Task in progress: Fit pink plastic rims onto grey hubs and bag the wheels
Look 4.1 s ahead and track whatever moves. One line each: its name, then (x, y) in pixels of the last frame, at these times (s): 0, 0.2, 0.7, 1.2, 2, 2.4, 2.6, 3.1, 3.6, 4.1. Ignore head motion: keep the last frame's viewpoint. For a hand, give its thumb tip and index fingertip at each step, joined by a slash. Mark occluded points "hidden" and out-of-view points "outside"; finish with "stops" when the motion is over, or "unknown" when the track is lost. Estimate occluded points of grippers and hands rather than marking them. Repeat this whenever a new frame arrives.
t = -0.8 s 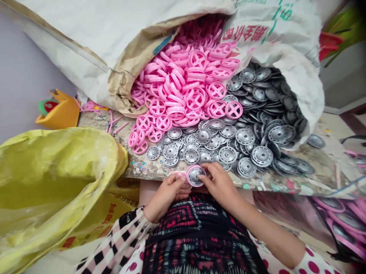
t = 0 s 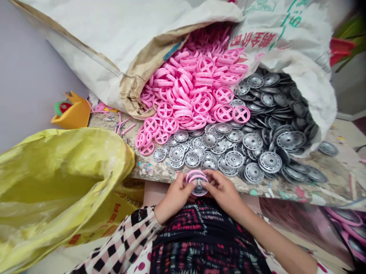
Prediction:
pink rim with grey hub: (197, 183) (193, 183) (145, 171) (151, 165) (156, 164) stops
pink plastic rim: hidden hidden hidden hidden (134, 141) (186, 162) (189, 160) (183, 159) (147, 159) (143, 161)
grey plastic hub: hidden hidden hidden hidden (183, 160) (188, 155) (189, 158) (184, 160) (147, 159) (143, 161)
left hand: (199, 182)/(193, 181) (195, 184)/(193, 182) (145, 167)/(143, 163) (148, 163)/(145, 158) (140, 146)/(139, 147) (179, 172)/(179, 157) (186, 161)/(186, 159) (182, 160)/(180, 156) (143, 158)/(144, 157) (138, 162)/(134, 154)
right hand: (203, 182)/(200, 175) (199, 184)/(199, 177) (166, 168)/(165, 166) (160, 154)/(156, 152) (187, 160)/(184, 161) (191, 151)/(193, 156) (195, 153)/(195, 157) (187, 158)/(187, 146) (153, 147)/(155, 151) (153, 136)/(151, 131)

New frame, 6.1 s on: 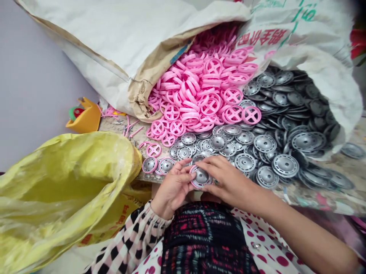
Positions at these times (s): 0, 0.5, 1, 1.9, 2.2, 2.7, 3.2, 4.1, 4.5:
pink plastic rim: (200, 176) (204, 178) (190, 176) (158, 161) (159, 158) (162, 153) (162, 153) hidden hidden
grey plastic hub: (201, 175) (204, 180) (190, 177) (158, 161) (159, 158) (162, 153) (162, 153) hidden hidden
pink plastic rim: (154, 150) (154, 150) (154, 150) (150, 142) (164, 153) (181, 156) (200, 162) (159, 151) (162, 149)
grey plastic hub: hidden hidden hidden hidden (186, 140) (192, 137) (200, 162) (159, 151) (162, 149)
left hand: (196, 174)/(190, 160) (206, 180)/(204, 172) (181, 167)/(184, 162) (156, 138)/(151, 133) (164, 148)/(162, 147) (176, 156)/(178, 155) (197, 165)/(193, 156) (158, 146)/(158, 142) (169, 154)/(160, 143)
right hand: (203, 185)/(192, 166) (205, 180)/(203, 173) (196, 175)/(190, 169) (164, 156)/(161, 154) (189, 145)/(185, 141) (201, 145)/(195, 138) (208, 164)/(202, 150) (187, 184)/(180, 179) (189, 190)/(181, 190)

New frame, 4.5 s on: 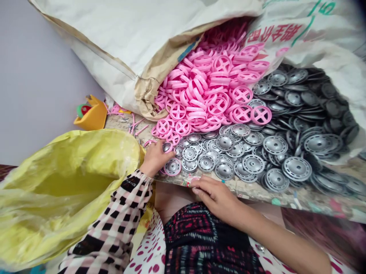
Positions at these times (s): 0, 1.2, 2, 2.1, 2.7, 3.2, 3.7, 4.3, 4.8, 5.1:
pink rim with grey hub: (173, 166) (173, 166) (168, 154) (165, 154) (157, 162) hidden hidden hidden hidden hidden
pink plastic rim: (155, 163) (157, 162) (145, 157) (148, 157) (148, 150) hidden hidden hidden hidden hidden
pink plastic rim: (167, 148) hidden (156, 156) (158, 152) (155, 156) hidden hidden hidden hidden hidden
pink plastic rim: hidden hidden hidden hidden hidden hidden (166, 126) (164, 134) (211, 163) (214, 192)
left hand: (174, 153)/(165, 141) (161, 168)/(159, 153) (156, 156)/(153, 147) (154, 151)/(162, 147) (150, 154)/(154, 146) (115, 165)/(87, 148) (171, 131)/(163, 124) (175, 134)/(173, 134) (204, 176)/(208, 172) (216, 189)/(214, 186)
right hand: (195, 190)/(187, 189) (166, 177)/(163, 154) (163, 160)/(164, 140) (159, 162)/(158, 140) (154, 184)/(156, 148) (170, 206)/(161, 179) (186, 208)/(177, 188) (195, 184)/(190, 175) (217, 162)/(213, 154) (224, 190)/(217, 179)

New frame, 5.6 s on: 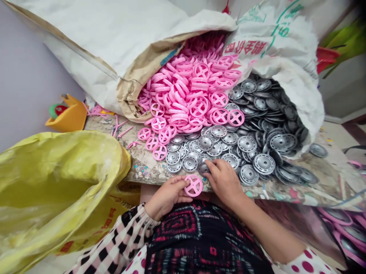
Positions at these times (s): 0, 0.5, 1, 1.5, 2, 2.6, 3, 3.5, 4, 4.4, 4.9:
pink plastic rim: (193, 186) (201, 181) (194, 183) (194, 186) (160, 173) (156, 171) (154, 169) (154, 169) (154, 169) hidden hidden
grey plastic hub: (205, 167) (200, 184) (194, 184) (195, 187) (160, 173) (157, 171) (154, 169) (154, 169) (154, 169) hidden hidden
pink plastic rim: (160, 152) (160, 152) (160, 152) (160, 152) (160, 152) (159, 152) (176, 160) (202, 170) (199, 182) (160, 174) (155, 169)
grey plastic hub: (190, 163) (190, 163) (190, 163) (190, 163) (189, 163) (193, 168) (198, 165) (205, 169) (199, 183) (160, 174) (155, 169)
left hand: (192, 181)/(192, 182) (201, 177)/(200, 175) (196, 178)/(196, 178) (198, 186)/(198, 181) (162, 171)/(161, 167) (160, 160)/(159, 160) (171, 171)/(173, 169) (196, 179)/(198, 168) (200, 182)/(196, 179) (163, 173)/(163, 171) (154, 165)/(150, 160)
right hand: (207, 171)/(204, 162) (205, 179)/(203, 175) (198, 180)/(195, 172) (197, 183)/(194, 178) (190, 169)/(192, 158) (197, 170)/(194, 169) (202, 162)/(203, 158) (208, 167)/(211, 163) (201, 179)/(199, 174) (181, 175)/(178, 170) (179, 168)/(173, 162)

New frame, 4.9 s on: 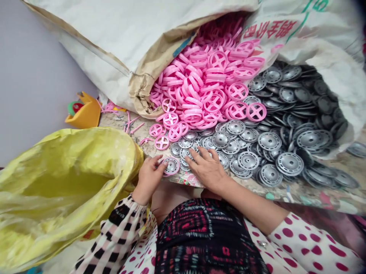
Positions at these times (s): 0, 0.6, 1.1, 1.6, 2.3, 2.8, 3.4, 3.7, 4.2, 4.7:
pink plastic rim: (162, 142) (163, 142) (163, 147) (183, 156) (157, 153) (166, 150) (183, 154) (189, 168) (201, 185) (203, 176)
grey plastic hub: hidden hidden hidden hidden (180, 143) (181, 137) (183, 155) (189, 168) (201, 185) (203, 176)
left hand: (167, 161)/(163, 156) (163, 147)/(162, 148) (161, 155)/(162, 155) unknown
right hand: (193, 165)/(186, 159) (189, 160)/(188, 158) (189, 157)/(185, 157) (184, 154)/(181, 148) (182, 149)/(184, 145) (187, 140)/(185, 138) (193, 169)/(183, 165) (200, 172)/(193, 162) (201, 184)/(198, 176) (205, 171)/(203, 165)

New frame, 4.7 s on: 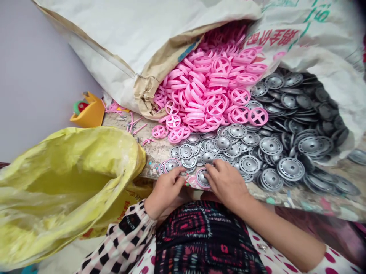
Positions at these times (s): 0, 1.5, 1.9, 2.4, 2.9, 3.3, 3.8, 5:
pink plastic rim: hidden (183, 149) (194, 154) (203, 150) (201, 150) (204, 150) (200, 166) (169, 161)
grey plastic hub: hidden (201, 145) (204, 165) (210, 159) (201, 150) (204, 152) (200, 167) (169, 161)
left hand: (186, 177)/(187, 170) (176, 160)/(180, 156) (195, 164)/(188, 162) (198, 156)/(193, 150) (196, 157)/(194, 149) (200, 151)/(198, 146) (201, 164)/(201, 161) (166, 148)/(164, 146)
right hand: (206, 173)/(205, 167) (205, 141)/(205, 146) (207, 157)/(207, 162) (213, 153)/(213, 156) (204, 148)/(202, 145) (206, 150)/(206, 144) (202, 165)/(202, 160) (180, 153)/(178, 156)

